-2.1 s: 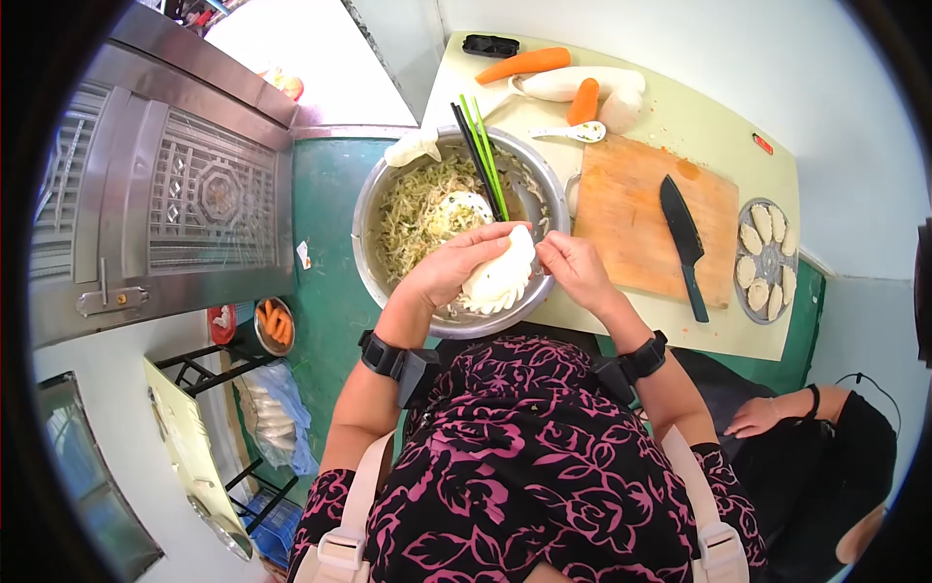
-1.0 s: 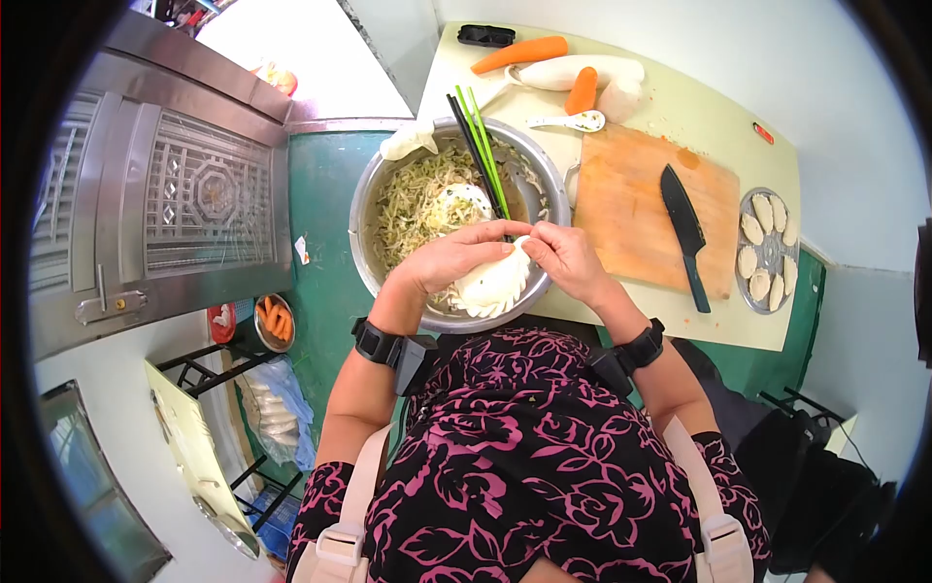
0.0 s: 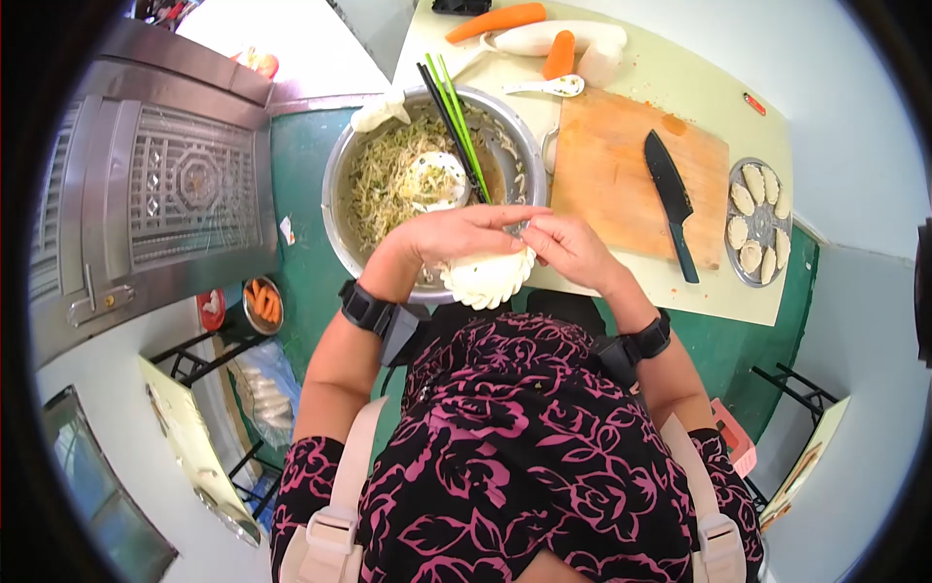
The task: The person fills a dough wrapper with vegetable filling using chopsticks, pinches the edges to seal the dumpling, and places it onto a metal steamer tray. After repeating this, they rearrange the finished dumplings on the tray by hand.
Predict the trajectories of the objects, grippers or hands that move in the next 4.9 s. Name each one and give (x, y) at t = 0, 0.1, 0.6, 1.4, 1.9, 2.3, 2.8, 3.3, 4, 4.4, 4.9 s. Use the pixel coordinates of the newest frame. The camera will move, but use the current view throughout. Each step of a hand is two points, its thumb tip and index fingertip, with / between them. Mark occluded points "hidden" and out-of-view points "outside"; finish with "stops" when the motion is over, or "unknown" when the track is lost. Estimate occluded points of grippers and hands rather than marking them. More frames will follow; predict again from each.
large crimped dumpling: (489, 274) (506, 272) (687, 216) (754, 243) (763, 252) (762, 251) (764, 253) (761, 226) (766, 225) (778, 226) (779, 224)
left hand: (525, 246)/(549, 217) (542, 243)/(563, 216) (696, 195)/(697, 194) (758, 226)/(754, 220) (765, 224)/(761, 228) (770, 253)/(763, 243) (766, 244)/(756, 234) (728, 227)/(723, 227) (720, 233)/(716, 234) stops
right hand: (523, 237)/(535, 249) (538, 233)/(549, 244) (707, 207)/(676, 203) (768, 245)/(753, 233) (774, 253)/(758, 242) (766, 250)/(755, 239) (774, 250)/(761, 239) (766, 226)/(760, 213) (767, 221)/(767, 206) (757, 241)/(777, 227) (766, 229)/(782, 217)

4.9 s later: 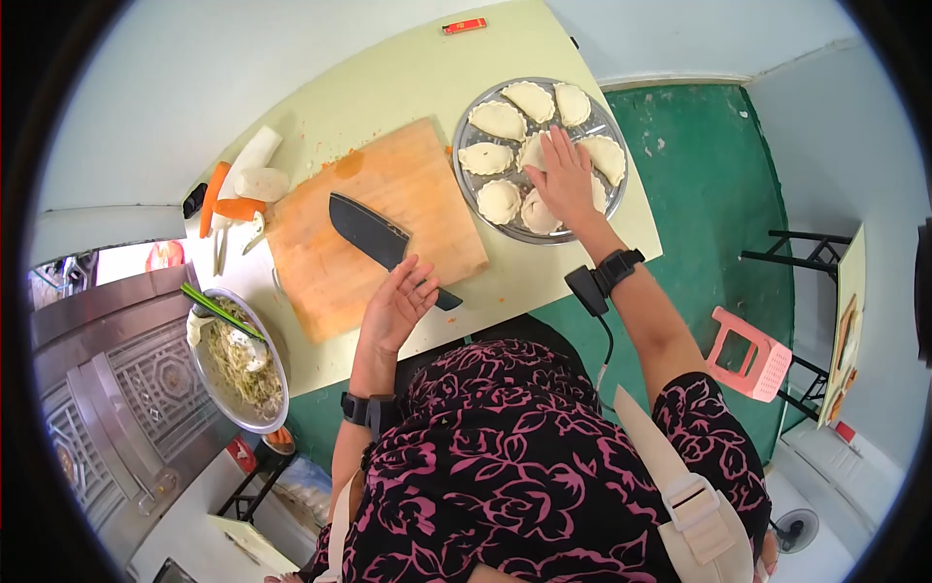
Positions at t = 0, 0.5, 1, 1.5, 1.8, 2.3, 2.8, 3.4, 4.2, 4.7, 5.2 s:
large crimped dumpling: (539, 152) (538, 150) (541, 152) (543, 151) (544, 152) (540, 153) (523, 167) stops
right hand: (524, 172)/(546, 135) (527, 170)/(553, 134) (531, 170)/(551, 134) (536, 186)/(546, 150) (526, 195)/(538, 156) (539, 179)/(561, 144) (558, 159)/(554, 135) (326, 207)/(336, 179) (218, 367)/(215, 356) (186, 338)/(185, 319) (183, 336)/(190, 319)

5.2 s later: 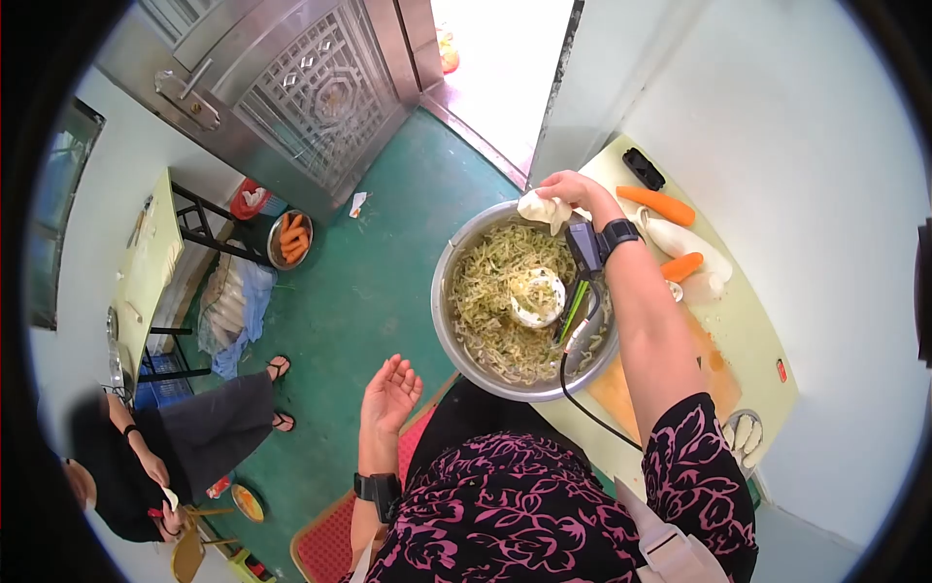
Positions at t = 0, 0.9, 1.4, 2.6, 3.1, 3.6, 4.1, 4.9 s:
floppy dough wrapper: (543, 208) (521, 305) (533, 299) (545, 326) (560, 318) (567, 331) (598, 335) (589, 337)
left hand: (387, 361)/(396, 359) (523, 299)/(526, 288) (522, 281)/(518, 281) (542, 317)/(545, 296) (554, 321)/(561, 312) (562, 360)/(566, 322) (559, 344)/(575, 341) (586, 350)/(585, 348)
right hand: (534, 193)/(541, 192) (548, 283)/(537, 273) (552, 290)/(545, 288) (565, 316)/(555, 316) (612, 291)/(579, 294) (610, 330)/(589, 324) (633, 337)/(615, 322) (621, 368)/(611, 334)

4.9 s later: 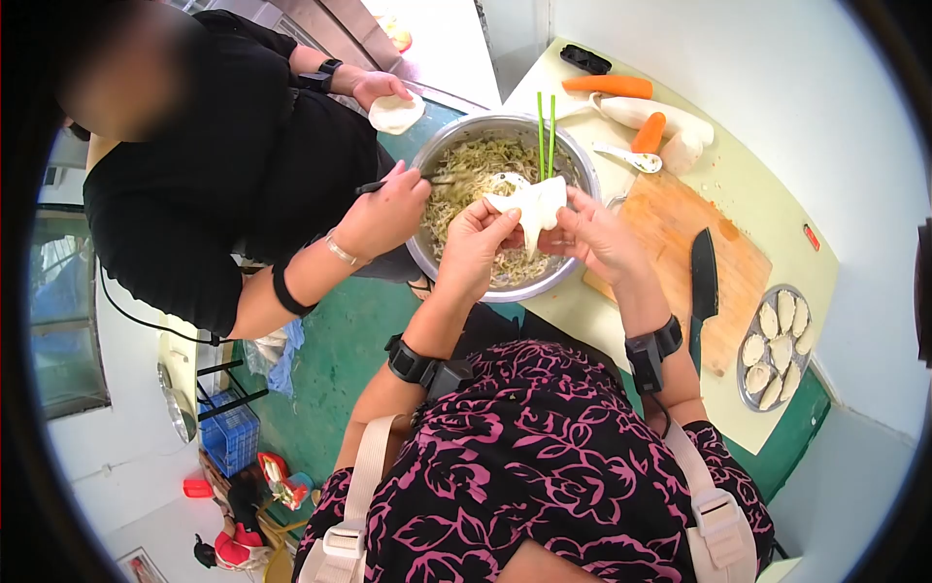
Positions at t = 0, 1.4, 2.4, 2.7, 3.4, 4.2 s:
left hand: (515, 210)/(517, 210) (515, 198)/(516, 185) (524, 206)/(522, 187) (527, 202)/(523, 174) (536, 217)/(526, 178) (536, 222)/(528, 186)
right hand: (555, 215)/(546, 191) (557, 251)/(553, 234) (542, 238)/(544, 217) (590, 208)/(557, 209) (548, 228)/(539, 210) (555, 225)/(537, 218)

